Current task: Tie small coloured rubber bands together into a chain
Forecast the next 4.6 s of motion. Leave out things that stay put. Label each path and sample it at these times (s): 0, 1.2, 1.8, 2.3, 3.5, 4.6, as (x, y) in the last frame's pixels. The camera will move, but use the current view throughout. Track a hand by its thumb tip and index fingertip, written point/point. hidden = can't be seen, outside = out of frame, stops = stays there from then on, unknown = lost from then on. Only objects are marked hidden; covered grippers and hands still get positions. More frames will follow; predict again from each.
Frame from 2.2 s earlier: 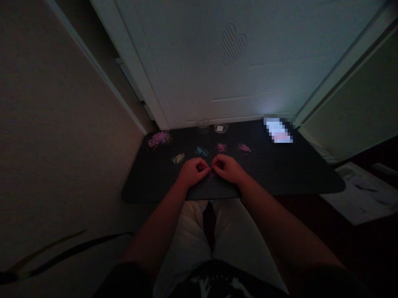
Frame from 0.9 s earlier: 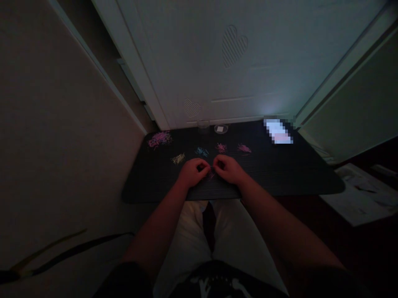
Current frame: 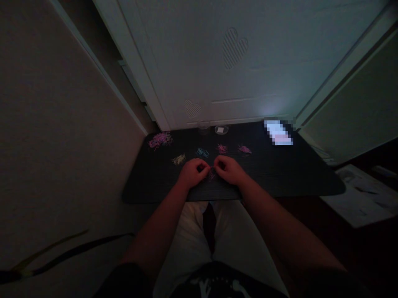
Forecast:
pink rubber band: (214, 166) (218, 161) (224, 152) hidden hidden hidden
right hand: (217, 169)/(215, 169) (220, 162)/(219, 163) (226, 154)/(225, 155) (221, 162)/(217, 162) (220, 171)/(216, 171) (221, 162)/(219, 162)

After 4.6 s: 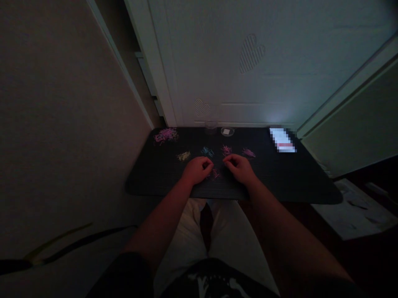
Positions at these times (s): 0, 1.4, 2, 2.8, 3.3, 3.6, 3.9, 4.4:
right hand: (226, 163)/(224, 163) (214, 166)/(214, 166) (217, 165)/(216, 166) stops

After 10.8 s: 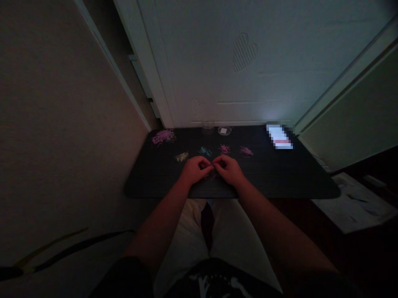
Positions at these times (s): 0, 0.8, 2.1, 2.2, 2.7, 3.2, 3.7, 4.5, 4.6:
small pink rubber band chain: (213, 165) (212, 163) (213, 164) (213, 164) (212, 163) (212, 164) (210, 163) (206, 157) (205, 158)
purple rubber band: hidden hidden hidden hidden hidden (213, 163) (244, 149) hidden hidden
left hand: (211, 168)/(209, 166) (209, 166)/(208, 166) (211, 169)/(211, 165) (211, 166)/(211, 165) (211, 167)/(211, 166) (211, 167)/(210, 166) (210, 164)/(208, 165) (202, 158)/(204, 158) (201, 158)/(205, 158)
right hand: (215, 165)/(213, 164) (215, 165)/(214, 165) (215, 165)/(214, 166) (215, 165)/(214, 166) (215, 166)/(213, 164) (215, 165)/(214, 165) (247, 149)/(246, 150) (258, 149)/(253, 147) (244, 157)/(240, 154)

